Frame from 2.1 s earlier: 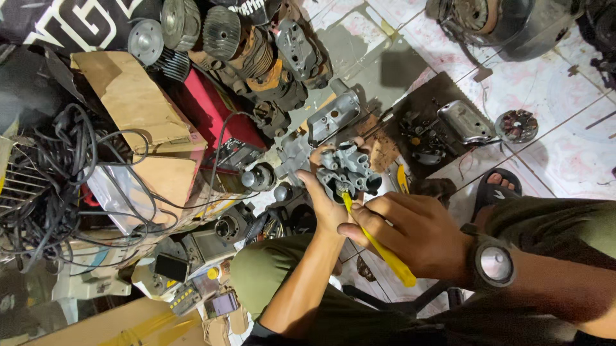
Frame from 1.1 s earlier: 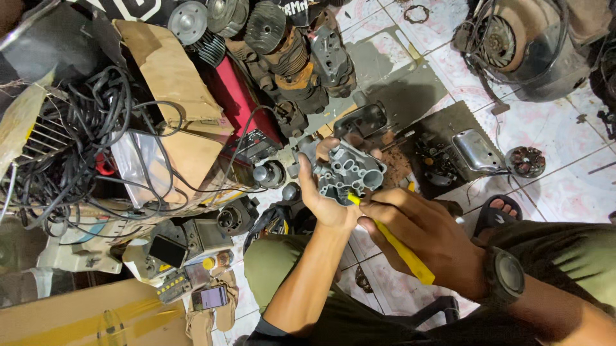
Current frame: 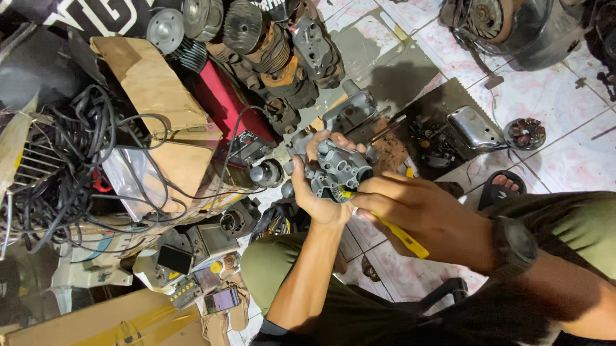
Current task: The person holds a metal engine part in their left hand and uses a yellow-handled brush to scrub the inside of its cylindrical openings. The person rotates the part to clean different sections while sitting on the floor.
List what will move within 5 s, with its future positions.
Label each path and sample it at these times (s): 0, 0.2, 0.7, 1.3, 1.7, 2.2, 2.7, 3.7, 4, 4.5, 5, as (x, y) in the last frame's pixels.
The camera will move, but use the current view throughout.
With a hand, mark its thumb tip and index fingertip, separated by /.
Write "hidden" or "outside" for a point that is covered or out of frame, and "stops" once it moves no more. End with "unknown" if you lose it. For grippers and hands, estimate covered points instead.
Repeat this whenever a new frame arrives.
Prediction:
gray metal engine part with cylindrical openings: (338, 174) (338, 174) (341, 174) (334, 173) (337, 174) (337, 174) (326, 177) (337, 177) (332, 176) (338, 175) (344, 174)
yellow-handled brush: (382, 222) (386, 211) (391, 217) (390, 197) (394, 197) (395, 195) (393, 181) (399, 198) (396, 183) (397, 187) (397, 190)
left hand: (296, 158)/(326, 139) (297, 161)/(328, 139) (302, 164)/(332, 141) (292, 167)/(317, 139) (298, 170)/(323, 141) (299, 173)/(320, 142) (284, 184)/(302, 147) (302, 164)/(326, 140) (294, 175)/(315, 144) (296, 168)/(320, 140) (300, 161)/(332, 138)
right hand: (368, 222)/(352, 201) (371, 214)/(354, 195) (378, 217)/(357, 202) (372, 194)/(353, 184) (376, 194)/(357, 188) (376, 196)/(356, 188) (374, 184)/(362, 182) (375, 192)/(358, 198) (372, 186)/(356, 185) (372, 186)/(358, 188) (371, 188)/(358, 193)

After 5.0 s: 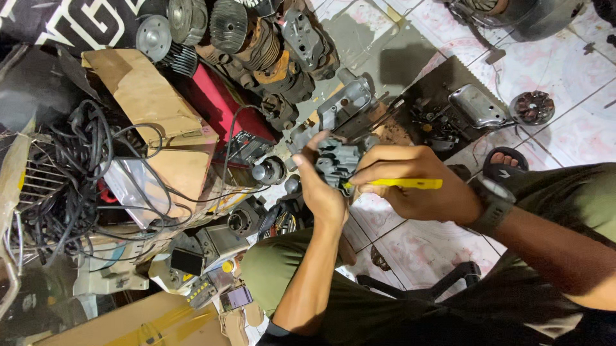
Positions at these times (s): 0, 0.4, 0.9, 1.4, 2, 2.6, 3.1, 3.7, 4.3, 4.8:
gray metal engine part with cylindrical openings: (338, 168) (325, 167) (323, 173) (325, 177) (325, 174) (329, 172) (337, 170) (344, 171) (346, 173) (353, 177)
yellow-handled brush: (389, 182) (391, 161) (438, 162) (443, 181) (446, 186) (431, 214) (427, 202) (425, 209) (394, 215) (392, 225)
left hand: (292, 159)/(323, 132) (275, 171)/(300, 135) (273, 161)/(306, 137) (276, 161)/(310, 141) (278, 158)/(310, 137) (286, 157)/(313, 138) (299, 155)/(329, 145) (301, 157)/(330, 147) (301, 163)/(327, 151) (312, 160)/(346, 152)
right hand: (362, 182)/(350, 188) (368, 170)/(361, 166) (412, 164)/(399, 165) (413, 185)/(400, 181) (409, 191)/(398, 181) (389, 216)/(387, 202) (385, 206)/(387, 190) (384, 207)/(385, 194) (361, 219)/(368, 203) (358, 219)/(364, 208)

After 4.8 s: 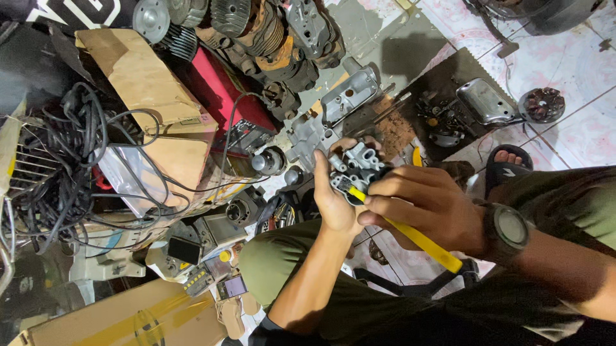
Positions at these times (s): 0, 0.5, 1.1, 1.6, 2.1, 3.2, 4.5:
gray metal engine part with cylindrical openings: (358, 173) (362, 171) (363, 174) (356, 172) (358, 175) (350, 174) (337, 174)
yellow-handled brush: (399, 226) (405, 239) (397, 244) (398, 239) (399, 250) (383, 255) (454, 158)
left hand: (316, 153)/(352, 146) (315, 151)/(357, 143) (315, 148)/(358, 142) (302, 153)/(345, 145) (302, 154)/(349, 146) (289, 171)/(328, 154) (291, 172)/(322, 147)
right hand: (364, 218)/(370, 207) (369, 221)/(371, 218) (366, 224)/(368, 220) (369, 223)/(367, 216) (367, 232)/(371, 229) (363, 238)/(361, 230) (424, 156)/(402, 140)

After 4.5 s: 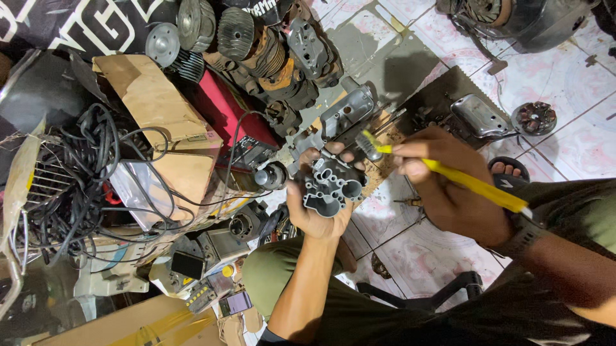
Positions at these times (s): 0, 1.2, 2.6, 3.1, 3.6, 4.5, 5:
gray metal engine part with cylindrical openings: (333, 185) (353, 177) (353, 171) (351, 169) (350, 171) stops
yellow-handled brush: (438, 167) (410, 161) (439, 135) (424, 145) (426, 140) (421, 146) (415, 156)
left hand: (290, 183)/(318, 160) (314, 156)/(342, 143) (316, 154)/(353, 131) (325, 152)/(361, 146) (327, 155)/(351, 153) (326, 156)/(357, 159) (322, 159)/(352, 160)
right hand: (410, 165)/(391, 152) (384, 198)/(377, 127) (429, 150)/(415, 139) (401, 160)/(396, 151) (398, 154)/(412, 161) (398, 166)/(401, 166) (390, 175)/(397, 177)

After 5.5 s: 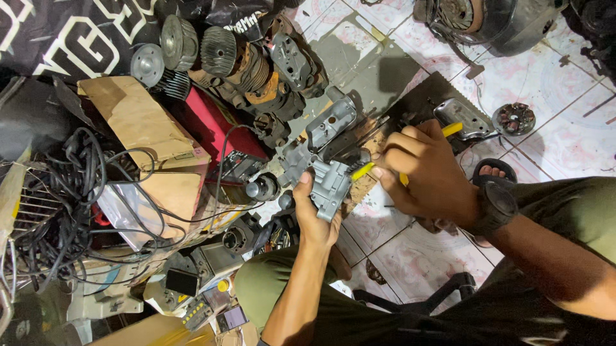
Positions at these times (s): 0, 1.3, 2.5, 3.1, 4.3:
yellow-handled brush: (404, 152) (397, 161) (392, 156) (394, 156) (389, 169)
left hand: (305, 176)/(330, 171) (305, 170)/(340, 168) (296, 166)/(341, 171) (299, 167)/(339, 167) (317, 176)/(331, 156)
right hand: (378, 170)/(390, 171) (374, 183)/(379, 181) (370, 163)/(365, 154) (369, 164)/(367, 156) (368, 191)/(373, 191)

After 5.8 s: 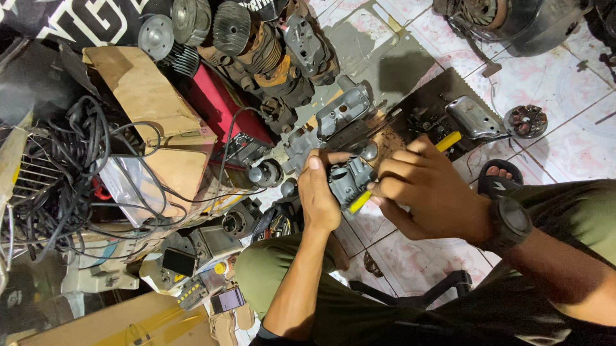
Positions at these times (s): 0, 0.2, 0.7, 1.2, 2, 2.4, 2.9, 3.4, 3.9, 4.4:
yellow-handled brush: (402, 173) (405, 166) (407, 161) (418, 152) (411, 166) (406, 178) (405, 179) (408, 174) (411, 169) (412, 167)
left hand: (309, 161)/(349, 156) (324, 166)/(349, 156) (328, 150)/(348, 144) (334, 152)/(345, 159) (332, 153)/(334, 165) (333, 155)/(336, 166) (332, 156)/(334, 166) (335, 157)/(335, 167) stops
right hand: (372, 194)/(387, 198) (379, 187)/(391, 190) (383, 174)/(383, 172) (391, 167)/(397, 166) (383, 182)/(394, 186) (380, 197)/(390, 198) (377, 197)/(388, 196) (382, 190)/(395, 192) (385, 185)/(398, 188) (379, 177)/(396, 183)

